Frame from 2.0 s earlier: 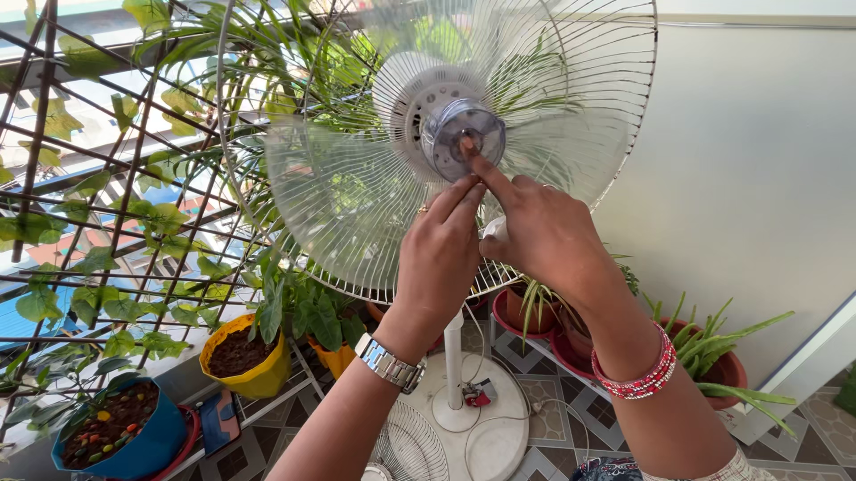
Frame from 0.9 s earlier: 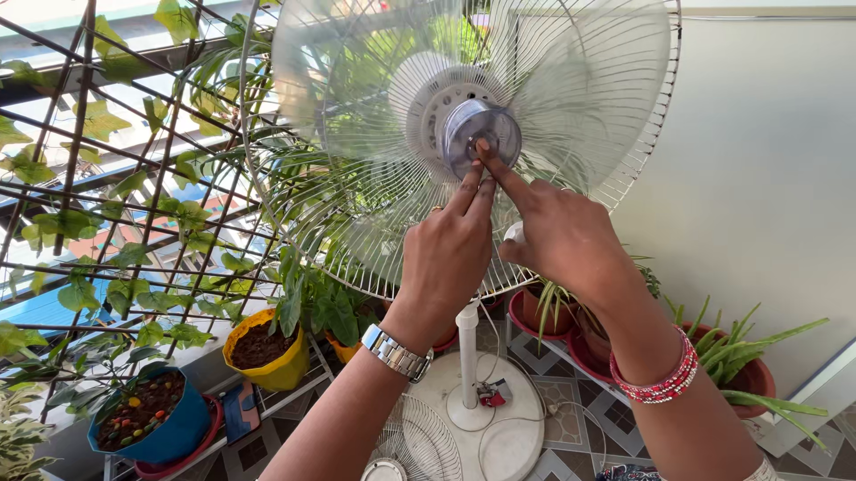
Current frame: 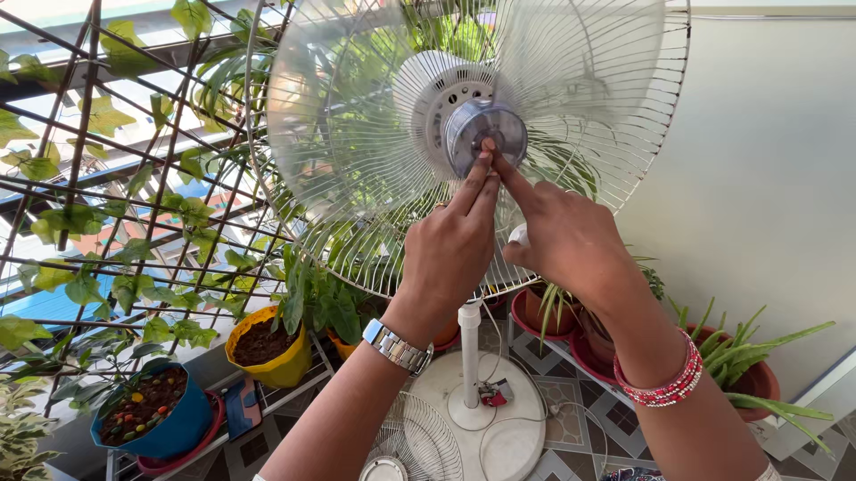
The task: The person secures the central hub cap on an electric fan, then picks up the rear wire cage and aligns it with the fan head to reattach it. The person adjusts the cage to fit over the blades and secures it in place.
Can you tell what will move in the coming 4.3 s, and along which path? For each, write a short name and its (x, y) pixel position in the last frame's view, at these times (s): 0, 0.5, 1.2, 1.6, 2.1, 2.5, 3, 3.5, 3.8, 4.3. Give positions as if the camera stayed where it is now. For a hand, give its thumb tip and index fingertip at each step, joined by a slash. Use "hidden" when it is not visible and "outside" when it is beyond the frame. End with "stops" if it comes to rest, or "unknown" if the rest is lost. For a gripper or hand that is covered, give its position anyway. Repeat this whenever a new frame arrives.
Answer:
left hand: (483, 212)/(490, 174) (478, 213)/(491, 177) (479, 217)/(490, 180) (480, 214)/(490, 179) (486, 208)/(494, 177) (480, 208)/(489, 159) (503, 218)/(503, 159) (493, 218)/(498, 160) (490, 214)/(495, 160) (480, 210)/(499, 159)

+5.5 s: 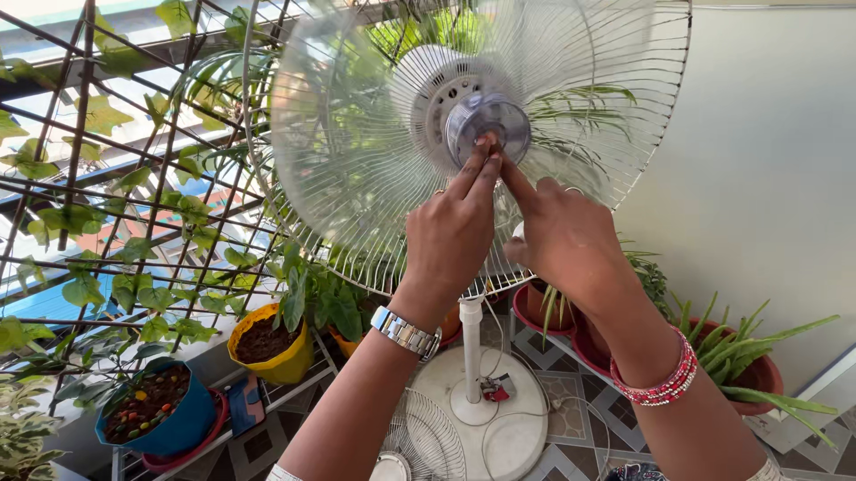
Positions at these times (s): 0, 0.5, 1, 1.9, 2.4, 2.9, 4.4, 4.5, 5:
left hand: (477, 197)/(490, 156) (480, 196)/(491, 153) (474, 195)/(491, 151) (473, 188)/(491, 146) (482, 181)/(490, 142) (482, 176)/(488, 139) (471, 202)/(499, 149) (472, 199)/(497, 150) (474, 190)/(491, 151)

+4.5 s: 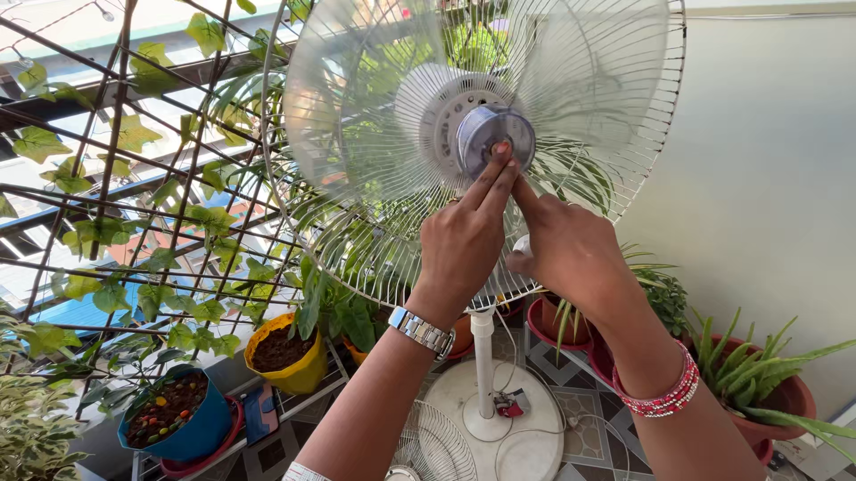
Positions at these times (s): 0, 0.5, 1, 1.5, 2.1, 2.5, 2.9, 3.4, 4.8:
white round hub cap: (522, 246) (519, 246) (518, 249) (523, 249) (525, 251) (523, 250) (523, 250) (527, 245) (529, 193)
left hand: (484, 208)/(509, 161) (487, 199)/(503, 161) (489, 193)/(506, 163) (489, 190)/(499, 159) (494, 187)/(499, 155) (492, 202)/(503, 167) (493, 199)/(503, 164) (487, 194)/(499, 150) (489, 191)/(500, 158)
right hand: (515, 263)/(519, 167) (512, 262)/(513, 165) (510, 264)/(514, 168) (515, 269)/(513, 164) (517, 271)/(515, 162) (516, 266)/(517, 170) (518, 267)/(517, 166) (518, 264)/(515, 164) (521, 212)/(517, 151)

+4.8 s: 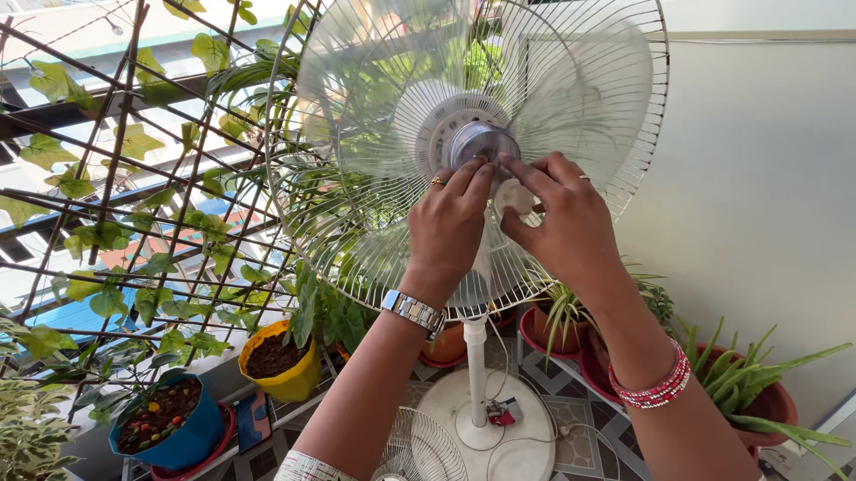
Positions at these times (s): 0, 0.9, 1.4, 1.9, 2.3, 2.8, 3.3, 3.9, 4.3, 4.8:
white round hub cap: (514, 198) (637, 170) (645, 180) (513, 179) (477, 166) (486, 159) (484, 162) (484, 161) (488, 162) (477, 159)
left hand: (476, 196)/(486, 165) (469, 192)/(481, 163) (470, 190)/(481, 162) (454, 189)/(463, 160) (440, 197)/(449, 169) (464, 201)/(473, 166) (468, 207)/(480, 167) (470, 208)/(481, 167) (448, 203)/(454, 169) (462, 210)/(475, 165)
right hand: (506, 217)/(502, 158) (662, 161)/(638, 157) (660, 172)/(652, 161) (506, 197)/(519, 159) (481, 185)/(477, 156) (485, 182)/(487, 143) (487, 186)/(485, 148) (486, 184)/(486, 149) (488, 184)/(493, 152) (484, 185)/(482, 149)

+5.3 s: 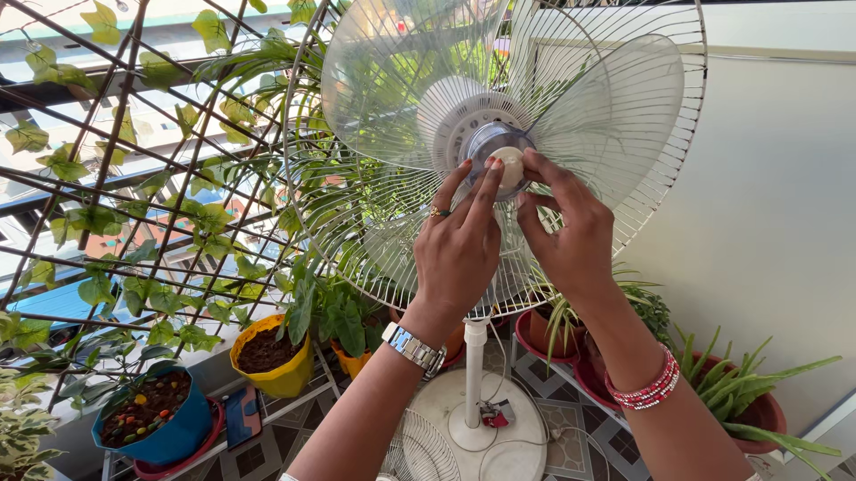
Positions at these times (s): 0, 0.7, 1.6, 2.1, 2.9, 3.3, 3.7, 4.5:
left hand: (486, 214)/(496, 162) (492, 212)/(492, 152) (495, 215)/(488, 157) (495, 210)/(494, 151) (487, 232)/(483, 169) (493, 217)/(486, 150) (484, 219)/(504, 164) (481, 230)/(500, 172)
right hand: (524, 196)/(532, 149) (527, 218)/(553, 148) (525, 210)/(565, 144) (515, 225)/(549, 159) (547, 203)/(582, 133) (530, 218)/(563, 154) (513, 193)/(521, 157) (515, 187)/(515, 146)

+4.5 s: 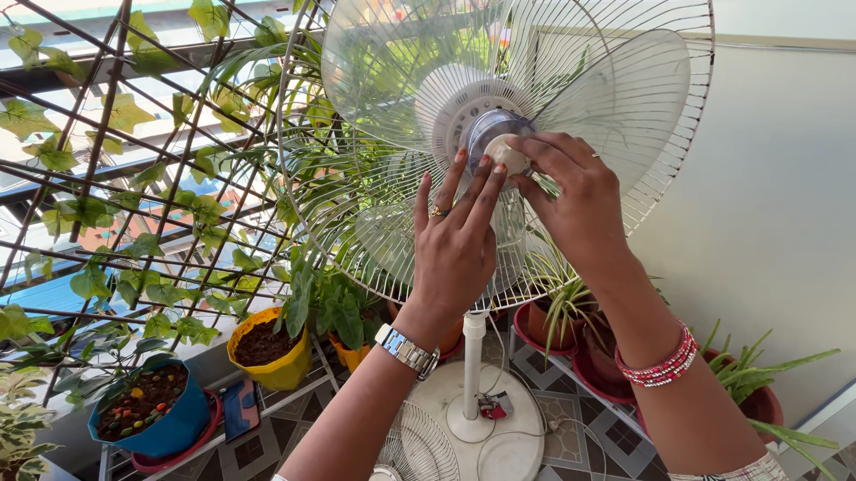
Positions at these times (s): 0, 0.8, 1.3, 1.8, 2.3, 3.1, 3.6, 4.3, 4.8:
left hand: (479, 223)/(498, 165) (490, 231)/(487, 166) (498, 212)/(504, 149) (495, 200)/(510, 148) (495, 193)/(504, 153) (495, 204)/(495, 178) (487, 197)/(503, 150) (484, 203)/(506, 163) (485, 215)/(504, 165)
right hand: (514, 180)/(514, 138) (533, 181)/(535, 108) (532, 200)/(539, 144) (534, 198)/(545, 152) (513, 186)/(528, 154) (508, 173)/(527, 147) (515, 178)/(521, 143) (511, 181)/(519, 132) (512, 173)/(513, 138)

